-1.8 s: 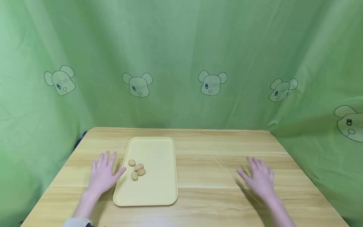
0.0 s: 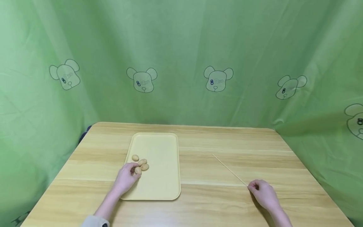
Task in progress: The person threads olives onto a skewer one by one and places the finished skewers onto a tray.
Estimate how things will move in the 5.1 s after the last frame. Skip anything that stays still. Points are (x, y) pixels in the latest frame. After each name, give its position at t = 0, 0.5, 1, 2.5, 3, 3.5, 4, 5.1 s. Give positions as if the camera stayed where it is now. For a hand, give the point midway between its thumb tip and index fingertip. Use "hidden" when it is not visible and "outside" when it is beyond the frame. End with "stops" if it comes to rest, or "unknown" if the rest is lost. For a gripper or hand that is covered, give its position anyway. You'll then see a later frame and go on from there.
thin wooden skewer: (238, 178) (238, 171) (226, 173) (198, 181) (199, 181) (197, 183) (194, 182) (189, 178)
pale tan olive: (138, 170) (140, 168) (146, 168) (157, 169) (158, 169) (159, 173) (161, 173) (165, 174)
left hand: (149, 169) (152, 167) (159, 167) (168, 169) (170, 169) (171, 174) stops
right hand: (256, 186) (258, 182) (249, 180) (227, 187) (227, 187) (225, 186) (222, 185) (224, 182)

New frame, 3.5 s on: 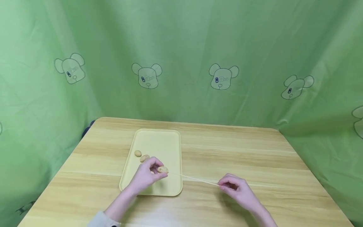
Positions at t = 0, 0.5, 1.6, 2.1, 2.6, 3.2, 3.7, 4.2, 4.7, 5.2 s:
thin wooden skewer: (200, 180) (196, 179) (192, 175) (190, 174) (185, 174) (182, 174) (179, 175) stops
pale tan olive: (163, 170) (165, 170) (168, 170) (170, 170) (172, 172) (176, 173) (182, 177) (184, 177) (187, 178) (189, 178)
left hand: (174, 170) (176, 170) (176, 170) (178, 170) (181, 171) (185, 173) (192, 175) (194, 176) (197, 177) (197, 176)
right hand: (227, 185) (224, 184) (227, 180) (224, 179) (220, 179) (216, 179) (213, 180) stops

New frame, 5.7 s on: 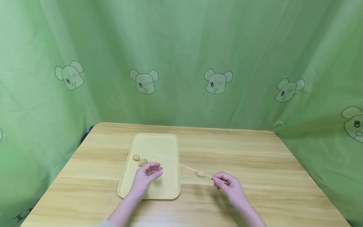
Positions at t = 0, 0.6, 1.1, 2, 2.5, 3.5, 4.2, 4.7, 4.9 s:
thin wooden skewer: (192, 169) (201, 171) (202, 172) (200, 180) (201, 179) (204, 175) (206, 178) stops
pale tan olive: (200, 174) (209, 176) (210, 177) (207, 182) (207, 182) (211, 180) (216, 182) stops
brownish tan olive: (145, 166) (145, 166) (145, 166) (146, 167) (146, 167) (161, 168) (163, 168) stops
left hand: (170, 168) (151, 164) (152, 165) (156, 165) (156, 165) (170, 168) (172, 167) (175, 168) (176, 166)
right hand: (221, 178) (230, 179) (231, 180) (228, 183) (228, 183) (232, 181) (237, 182) stops

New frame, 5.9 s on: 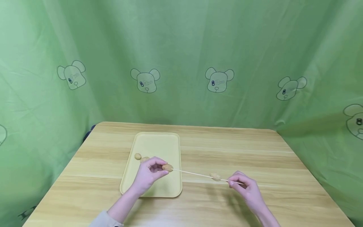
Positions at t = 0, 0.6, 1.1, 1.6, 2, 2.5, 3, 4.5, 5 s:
thin wooden skewer: (205, 176) (203, 175) (203, 175) (203, 175) (201, 173) (198, 173) (196, 173) (191, 172) (190, 172)
pale tan olive: (215, 177) (214, 176) (214, 175) (214, 175) (213, 174) (209, 174) (208, 173) (202, 173) (201, 173)
brownish tan olive: (167, 168) (169, 168) (170, 169) (171, 169) (172, 169) (173, 169) (174, 170) (179, 171) (180, 171)
left hand: (177, 168) (178, 168) (179, 169) (180, 170) (180, 169) (181, 169) (183, 170) (187, 171) (188, 171)
right hand: (237, 181) (236, 180) (236, 179) (236, 179) (234, 178) (230, 177) (229, 177) (223, 176) (222, 176)

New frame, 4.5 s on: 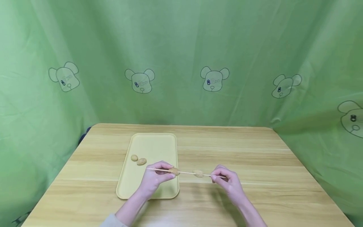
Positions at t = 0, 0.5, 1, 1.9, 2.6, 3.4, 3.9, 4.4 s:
brownish tan olive: (175, 172) (176, 172) (177, 173) (180, 175) stops
left hand: (183, 172) (184, 172) (185, 173) (188, 175) stops
right hand: (220, 176) (218, 175) (216, 176) (214, 178) stops

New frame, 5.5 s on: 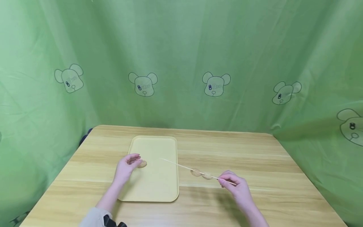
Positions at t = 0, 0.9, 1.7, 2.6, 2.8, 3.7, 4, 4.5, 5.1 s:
thin wooden skewer: (198, 172) (202, 172) (203, 173) (205, 174) (207, 176) (208, 180) stops
pale tan olive: (207, 176) (209, 176) (211, 178) (213, 179) (214, 179) (215, 183) stops
brownish tan olive: (196, 173) (198, 174) (200, 174) (203, 175) (204, 176) (204, 180) stops
oblong tan olive: (142, 164) (142, 164) (147, 165) (161, 168) stops
left hand: (151, 157) (151, 162) (158, 161) (172, 167) stops
right hand: (226, 179) (229, 179) (230, 181) (233, 181) (234, 182) (236, 186) stops

